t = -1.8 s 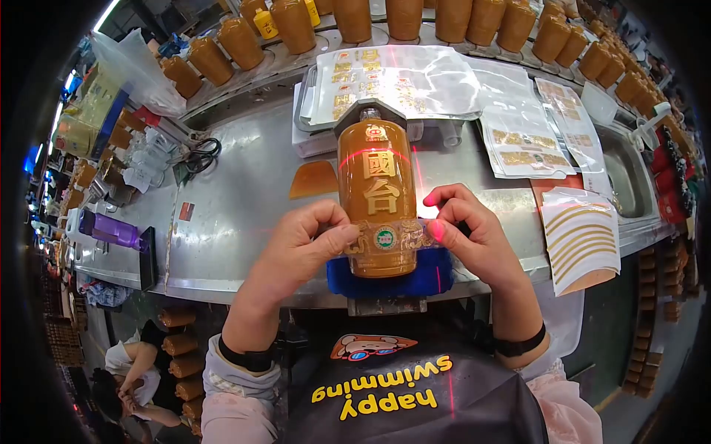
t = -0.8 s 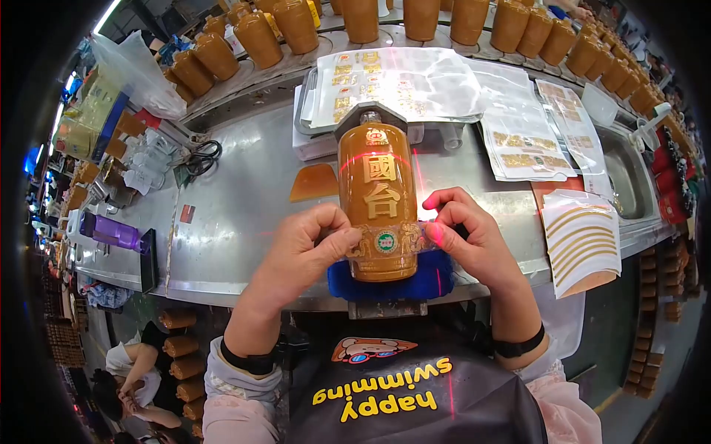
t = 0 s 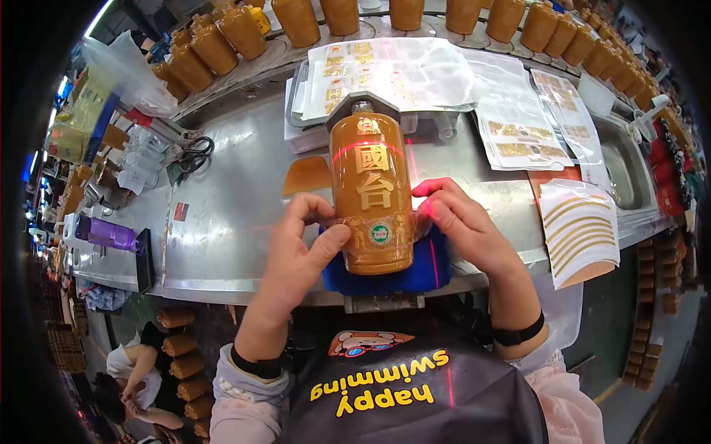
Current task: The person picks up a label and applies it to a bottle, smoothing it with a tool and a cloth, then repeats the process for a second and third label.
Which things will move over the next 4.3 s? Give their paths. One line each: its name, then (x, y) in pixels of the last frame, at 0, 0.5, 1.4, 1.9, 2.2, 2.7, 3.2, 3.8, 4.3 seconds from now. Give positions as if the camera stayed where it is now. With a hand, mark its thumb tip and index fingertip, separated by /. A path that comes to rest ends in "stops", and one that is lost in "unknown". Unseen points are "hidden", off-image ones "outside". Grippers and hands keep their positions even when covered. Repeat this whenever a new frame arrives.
amber bottle with gold characters: (371, 192) (372, 192) (368, 193) (357, 193) (356, 192) (347, 192) (357, 190) (360, 188) (366, 187)
gold band label with green emblem: (380, 233) (379, 232) (381, 233) (383, 231) (384, 229) (378, 231) (363, 230) (366, 228) (373, 227)
dark green squeegee: hidden hidden hidden hidden hidden hidden (428, 221) (444, 217) (434, 218)
left hand: (348, 230)/(331, 217) (365, 249)/(327, 204) (359, 259)/(330, 203) (342, 250)/(316, 189) (331, 221)/(329, 188) (365, 278)/(329, 221) (380, 273)/(326, 200) (384, 276)/(324, 192) (371, 222)/(325, 168)
right hand: (425, 214)/(423, 220) (397, 252)/(422, 221) (400, 253)/(419, 224) (400, 245)/(415, 219) (395, 244)/(411, 219) (393, 242)/(409, 219) (402, 232)/(413, 221) (412, 221)/(421, 222) (411, 217)/(416, 209)

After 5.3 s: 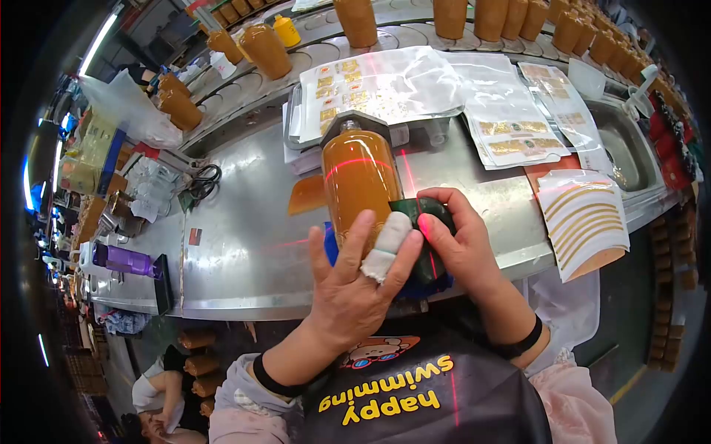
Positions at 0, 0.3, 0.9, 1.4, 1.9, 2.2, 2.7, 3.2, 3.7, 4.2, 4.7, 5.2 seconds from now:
amber bottle with gold characters: (362, 200) (365, 203) (361, 205) (361, 205) (358, 206) (355, 206) (354, 208) (339, 207) (350, 208) (346, 202) (353, 198) (353, 196)
gold band label with green emblem: (368, 239) (366, 239) (356, 245) (368, 241) (366, 240) (366, 238) (373, 237) (368, 239) (363, 242) (371, 238) (378, 234) (373, 226)
dark green squeegee: (424, 231) (383, 274) (394, 228) (404, 202) (380, 239) (364, 279) (366, 310) (411, 236) (418, 238) (444, 206) (436, 213) (447, 216)
left hand: (393, 272)/(409, 238) (377, 272)/(326, 216) (384, 276)/(320, 208) (385, 276)/(320, 208) (379, 277)/(316, 211) (379, 277)/(313, 210) (381, 275)/(314, 212) (390, 297)/(354, 242) (356, 243)/(313, 194) (376, 265)/(347, 225) (393, 264)/(339, 219) (400, 268)/(362, 225)
right hand: (420, 219)/(422, 200) (405, 266)/(399, 247) (398, 219)/(401, 205) (386, 224)/(390, 206) (385, 275)/(360, 260) (385, 282)/(363, 263) (381, 284)/(350, 272) (403, 238)/(404, 225) (411, 221)/(413, 217) (442, 189)/(440, 179) (428, 201)/(432, 189) (438, 205)/(438, 193)

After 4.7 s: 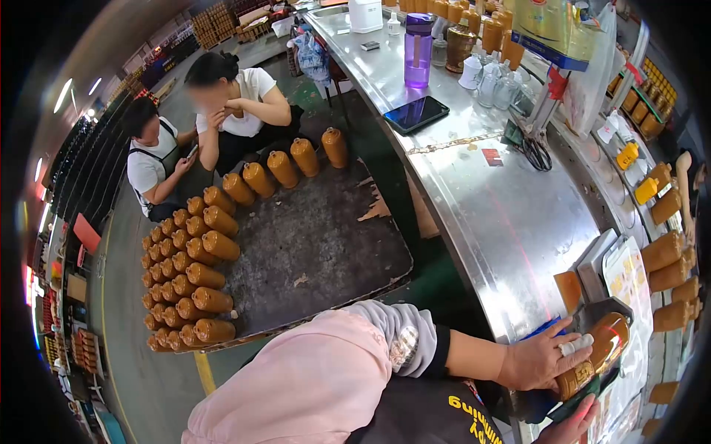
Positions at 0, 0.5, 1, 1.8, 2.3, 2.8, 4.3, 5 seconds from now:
gold band label with green emblem: (577, 377) (580, 371) (584, 366) (583, 364) (579, 350) (576, 345) (590, 357) (586, 354)
thin gold strip label: outside outside outside outside outside (577, 443) (578, 374) (573, 369)
left hand: (555, 392)/(588, 351) (554, 397)/(587, 369) (562, 379)/(596, 335) (580, 361)/(597, 318) (581, 349)/(593, 317) (576, 343)/(586, 319) (568, 365)/(565, 359) (567, 353)/(570, 329)
right hand: (589, 395)/(589, 390) (582, 398)/(582, 391) (589, 390)/(586, 389) (576, 391)/(575, 390) outside outside (569, 387)/(577, 388) (573, 383)/(576, 386)

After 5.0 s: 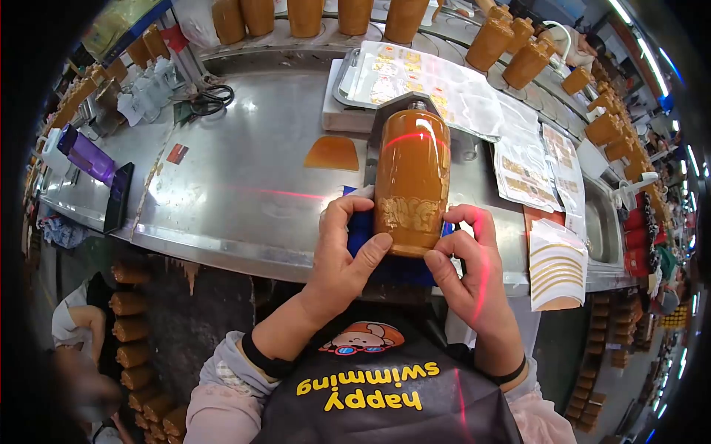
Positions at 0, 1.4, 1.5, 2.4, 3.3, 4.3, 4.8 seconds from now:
thin gold strip label: (409, 249) (410, 249) (407, 248) (458, 254) (465, 255) (472, 255) (476, 255)
left hand: (384, 238)/(366, 208) (383, 271)/(387, 267) (371, 269)/(378, 263) (403, 273)/(419, 276) (396, 274)/(413, 273) (397, 273)/(410, 274) (398, 272)/(418, 275)
right hand: (429, 257)/(440, 254) (427, 254)/(440, 253) (427, 254)/(440, 254) (448, 265)/(461, 260) (462, 267)/(468, 263) (469, 260)/(475, 263) (469, 260)/(476, 263)

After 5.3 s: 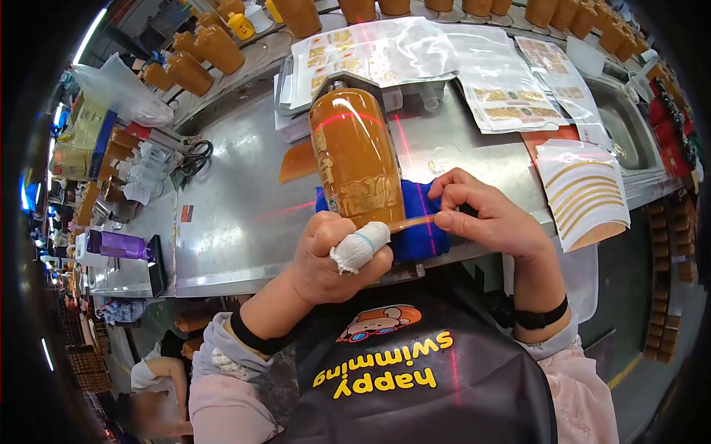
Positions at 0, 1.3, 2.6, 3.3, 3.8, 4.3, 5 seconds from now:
gold band label with green emblem: (364, 196) (354, 198) hidden (336, 199) hidden hidden (378, 193)
thin gold strip label: (407, 223) (401, 225) (398, 227) (400, 225) (400, 225) (399, 226) (377, 234)
left hand: (367, 262)/(379, 257) (365, 263)/(372, 260) (381, 233)/(372, 207) (370, 257)/(385, 257) (368, 254)/(383, 252) (372, 251)/(386, 243) (374, 242)/(341, 197)
right hand: (438, 225)/(445, 222) (431, 221)/(443, 223) (427, 224)/(438, 220) (425, 222)/(437, 220) (423, 223)/(430, 214) (422, 221)/(429, 212) (405, 246)/(421, 225)

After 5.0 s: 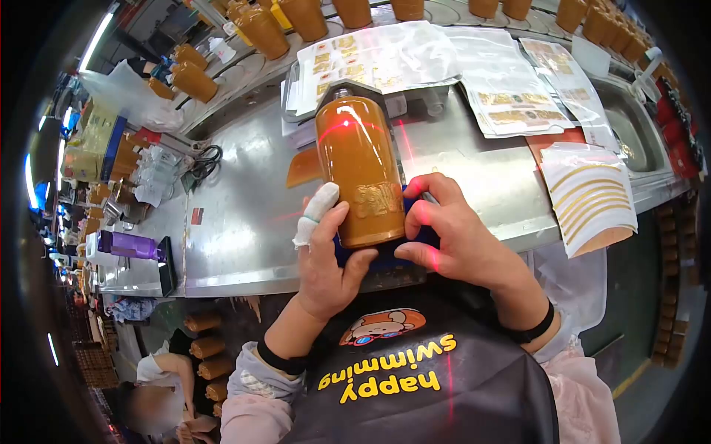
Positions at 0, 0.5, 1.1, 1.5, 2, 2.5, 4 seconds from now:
thin gold strip label: (375, 240) (383, 237) (380, 238) (379, 239) (387, 236) (394, 235) (373, 239)
left hand: (372, 248)/(341, 204) (364, 230)/(336, 191) (360, 263)/(354, 255) (362, 255)/(356, 239) (369, 236)/(347, 206) (372, 263)/(386, 264) (341, 271)/(338, 241)

